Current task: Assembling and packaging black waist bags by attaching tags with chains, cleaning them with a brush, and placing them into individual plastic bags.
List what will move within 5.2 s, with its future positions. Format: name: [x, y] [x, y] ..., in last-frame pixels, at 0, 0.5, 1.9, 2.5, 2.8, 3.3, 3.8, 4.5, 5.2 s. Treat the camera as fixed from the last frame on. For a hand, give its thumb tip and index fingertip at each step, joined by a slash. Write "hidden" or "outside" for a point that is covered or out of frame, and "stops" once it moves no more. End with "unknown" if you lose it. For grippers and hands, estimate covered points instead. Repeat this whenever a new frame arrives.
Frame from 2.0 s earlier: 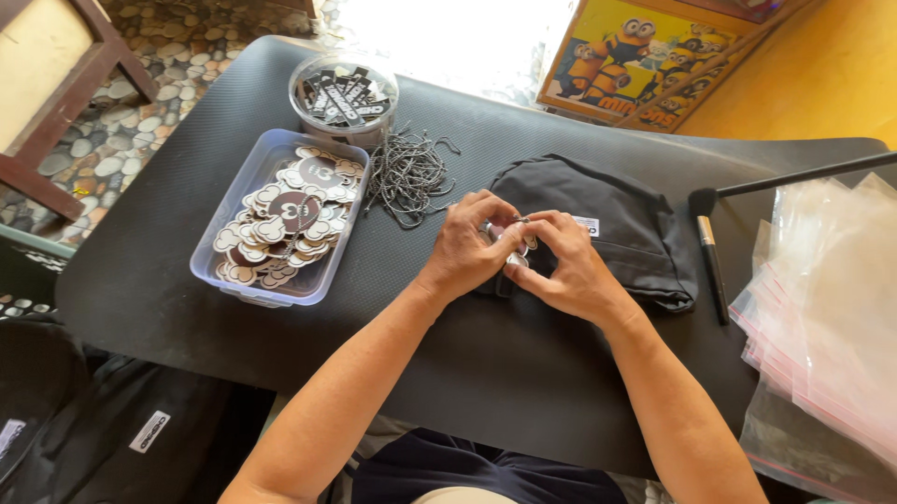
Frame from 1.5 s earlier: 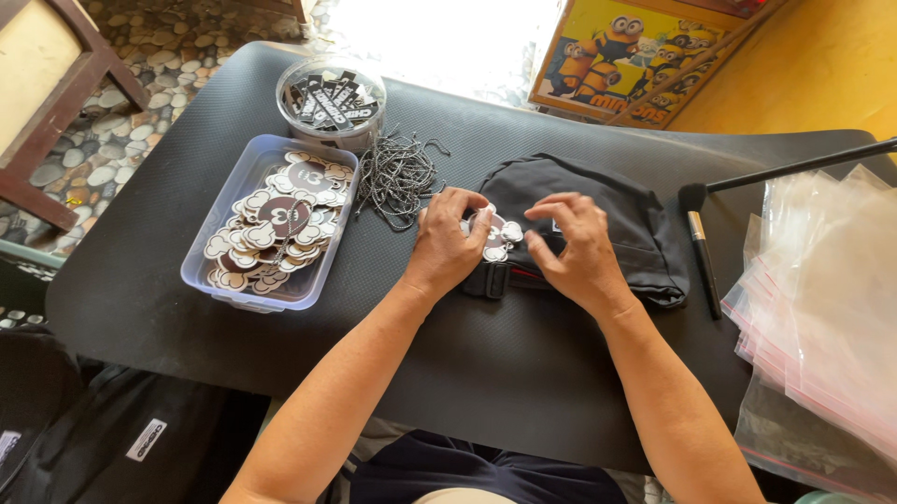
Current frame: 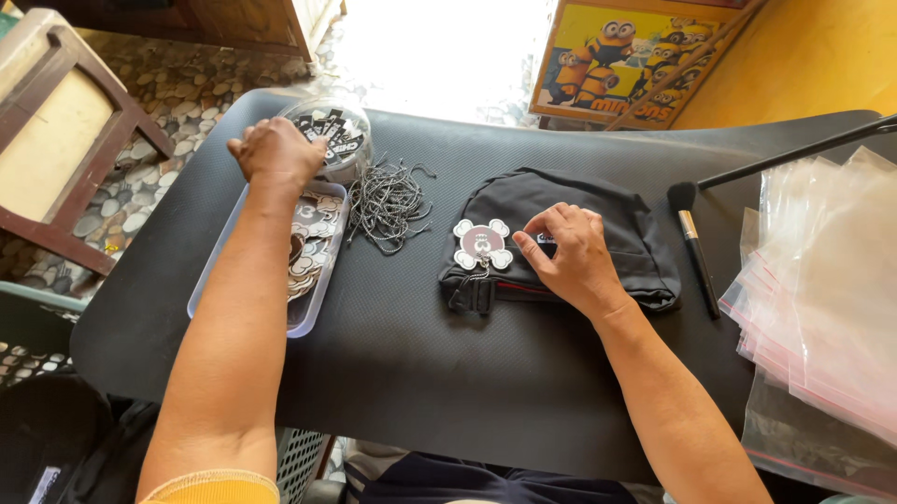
black rectangular logo sticker: hidden [331, 128] [573, 227] [558, 232] stops
black makeup brush: [694, 246] [694, 246] [694, 246] [694, 246] [683, 229] [689, 240] [723, 207] [731, 197] [692, 168]
left hand: [317, 137]/[293, 146] [334, 143]/[298, 142] [552, 223]/[536, 228] [531, 231]/[541, 214] [549, 260]/[553, 247] [536, 234]/[535, 227] [526, 211]/[530, 200] [573, 182]/[573, 180] [575, 177]/[578, 167]
right hand: [514, 238]/[529, 236] [517, 238]/[529, 235] [627, 190]/[630, 194] [623, 225]/[631, 200] [673, 226]/[689, 212] [700, 269]/[708, 260] [725, 254]/[736, 231] [753, 239]/[747, 230] [701, 195]/[696, 205]

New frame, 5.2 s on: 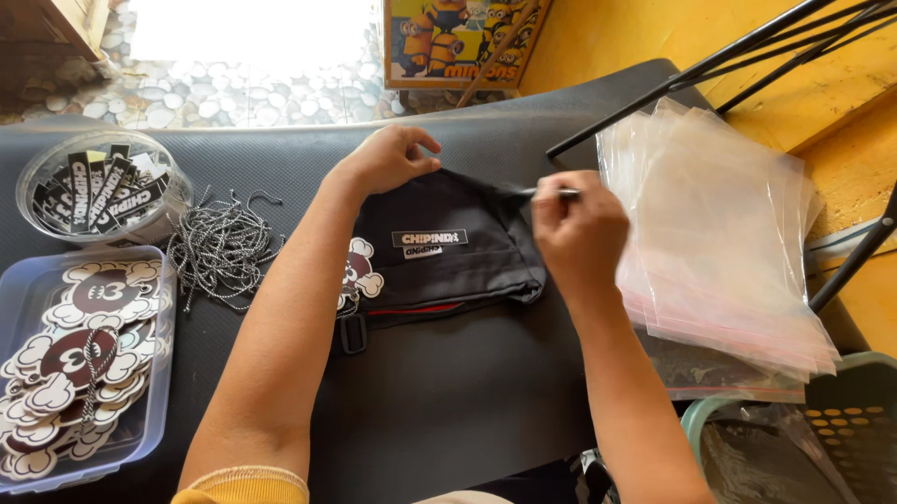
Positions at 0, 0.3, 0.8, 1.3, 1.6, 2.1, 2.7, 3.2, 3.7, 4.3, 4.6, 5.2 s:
black makeup brush: [530, 193] [559, 192] [570, 256] [526, 233] [376, 236] [491, 204] [562, 259] [562, 274] [542, 248] [548, 186] [561, 205] [561, 219]
left hand: [438, 166]/[439, 154] [432, 168]/[432, 156] [408, 256]/[401, 251] [475, 304]/[443, 242] [477, 314]/[444, 250] [475, 313]/[443, 250] [474, 312]/[443, 251] [472, 312]/[443, 249] [466, 314]/[443, 247] [466, 317]/[443, 249] [467, 315]/[443, 245] [395, 263]/[354, 210]
right hand: [552, 179]/[550, 188] [570, 182]/[569, 190] [600, 245]/[590, 257] [549, 232]/[542, 222] [395, 225]/[390, 211] [498, 194]/[502, 194] [584, 234]/[581, 250] [576, 255]/[573, 266] [562, 240]/[553, 235] [542, 190]/[536, 178] [546, 222]/[562, 206] [438, 318]/[432, 258]

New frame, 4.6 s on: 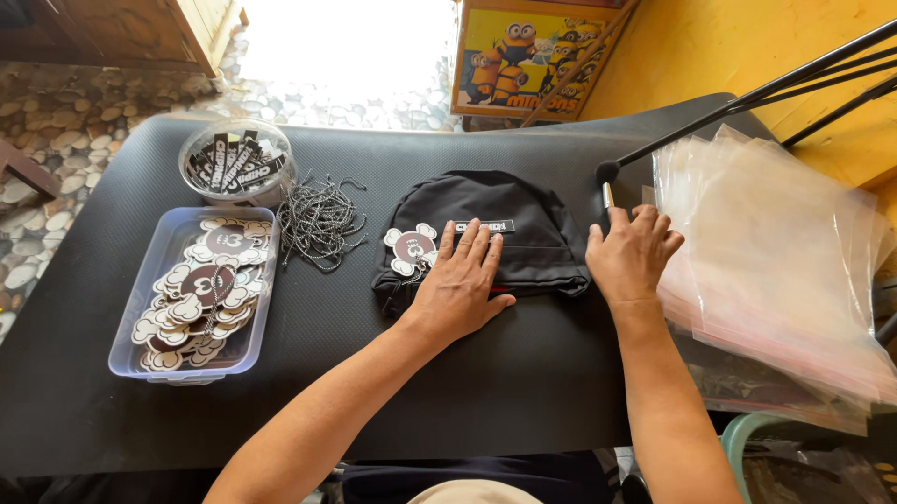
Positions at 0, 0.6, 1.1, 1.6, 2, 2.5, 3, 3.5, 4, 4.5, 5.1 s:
black waist bag: [484, 237] [484, 237] [484, 237] [490, 238] [505, 240] [568, 184] [484, 283] stops
skull-and-crossbones tag with chain: [412, 248] [412, 248] [412, 248] [418, 246] [438, 239] hidden hidden hidden hidden hidden hidden
black makeup brush: [611, 213] [611, 218] [611, 218] [611, 218] [611, 218] [611, 218] [611, 218] [609, 213] [511, 210] [543, 207] [554, 302]
left hand: [515, 304]/[498, 239] [455, 248]/[426, 199] [414, 240]/[373, 211] [420, 235]/[379, 204] [449, 220]/[397, 206] [470, 189]/[428, 142] [438, 226]/[419, 220] [422, 228]/[407, 211] [420, 224]/[415, 217] stops
right hand: [595, 231]/[612, 217] [489, 301]/[489, 247] [480, 305]/[478, 234] [452, 308]/[450, 238] [476, 285]/[456, 240] [602, 153]/[604, 152] [515, 212]/[504, 226] [593, 230]/[626, 218] [538, 222]/[527, 210] [560, 221]/[568, 224] [572, 288]/[568, 298]

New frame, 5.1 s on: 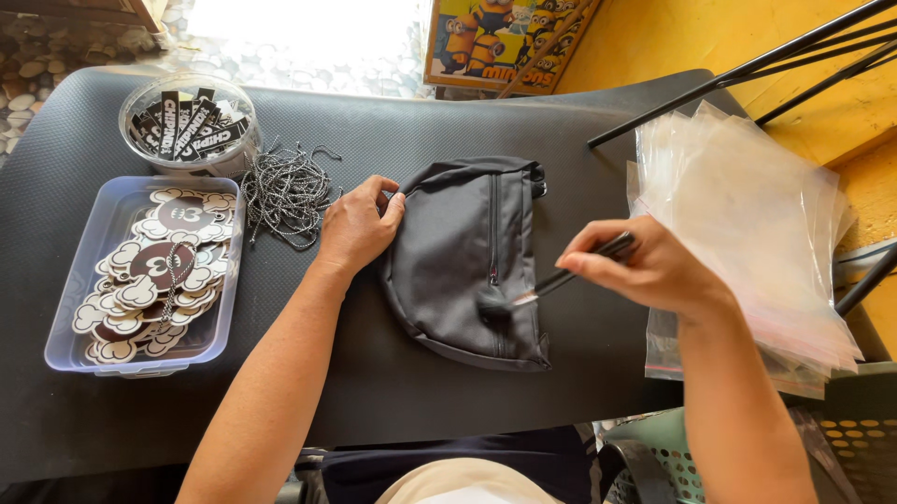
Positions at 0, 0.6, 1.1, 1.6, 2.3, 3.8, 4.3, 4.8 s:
black waist bag: [467, 263] [467, 263] [467, 263] [467, 263] [473, 255] [419, 213] [486, 228] [456, 251]
skull-and-crossbones tag with chain: hidden hidden hidden hidden hidden [376, 174] [447, 178] [422, 164]
black rectangular logo sticker: hidden hidden hidden hidden hidden hidden [623, 101] [479, 224]
black makeup brush: [555, 280] [516, 202] [484, 241] [623, 208] stops
left hand: [400, 198]/[396, 192] [400, 196]/[396, 191] [399, 194]/[396, 189] [402, 195]/[398, 191] [410, 192]/[400, 177] [341, 148]/[357, 158] [404, 173]/[407, 175] [413, 170]/[386, 177]
right hand: [570, 265]/[565, 276] [540, 187]/[532, 192] [514, 218]/[505, 228] [595, 231]/[613, 221] [527, 153]/[541, 153] [475, 199]/[489, 187] [645, 101]/[656, 98] [472, 258]/[474, 238]

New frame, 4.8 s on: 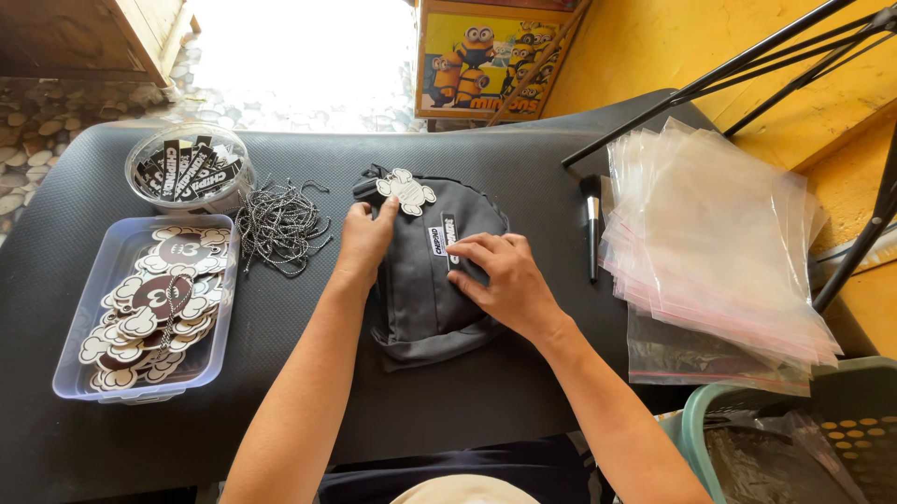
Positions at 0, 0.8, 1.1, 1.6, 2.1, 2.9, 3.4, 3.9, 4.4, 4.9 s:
black waist bag: [439, 269] [468, 297] [484, 322] stops
skull-and-crossbones tag with chain: [405, 190] [437, 213] [454, 241] stops
black rectangular logo sticker: [451, 241] [479, 268] [497, 295] stops
clear plastic zip bag: hidden hidden hidden [733, 230] [731, 232] [729, 228] [666, 267] [517, 200] [446, 149] [450, 167]
left hand: [396, 196]/[372, 205] [419, 245]/[399, 231] [441, 272]/[418, 254] [431, 264]/[403, 257] [456, 256]/[437, 249] [498, 271]/[494, 263] [589, 324]/[596, 304] [433, 208]/[432, 193] [366, 179]/[356, 179] [400, 201]/[391, 196]
right hand: [450, 274]/[450, 254] [534, 288]/[531, 271] [638, 217]/[637, 217] [678, 314]/[679, 311] [741, 271]/[739, 272] [762, 255]/[768, 252] [595, 336]/[593, 315] [581, 259]/[587, 262] [515, 148]/[515, 146] [517, 192]/[516, 181]

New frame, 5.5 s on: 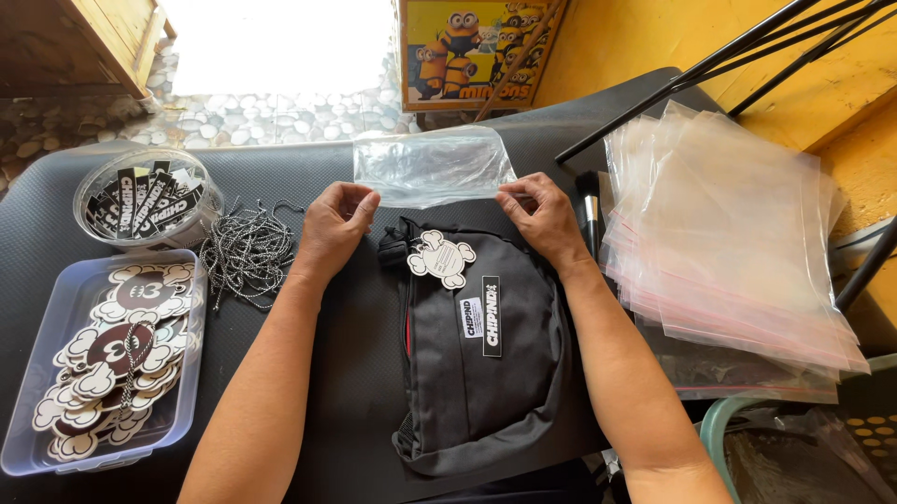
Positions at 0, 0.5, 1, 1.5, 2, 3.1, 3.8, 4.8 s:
left hand: [376, 195]/[370, 196] [377, 198]/[370, 197] [390, 205]/[363, 194] [372, 198]/[354, 191] [375, 195]/[364, 193] [367, 210]/[354, 184] [376, 223]/[360, 197] [370, 236]/[364, 218]
right hand: [496, 196]/[499, 188] [499, 193]/[503, 193] [494, 203]/[498, 192] [486, 205]/[492, 193] [479, 198]/[493, 191] [488, 210]/[494, 185] [494, 214]/[500, 185] [506, 228]/[509, 219]

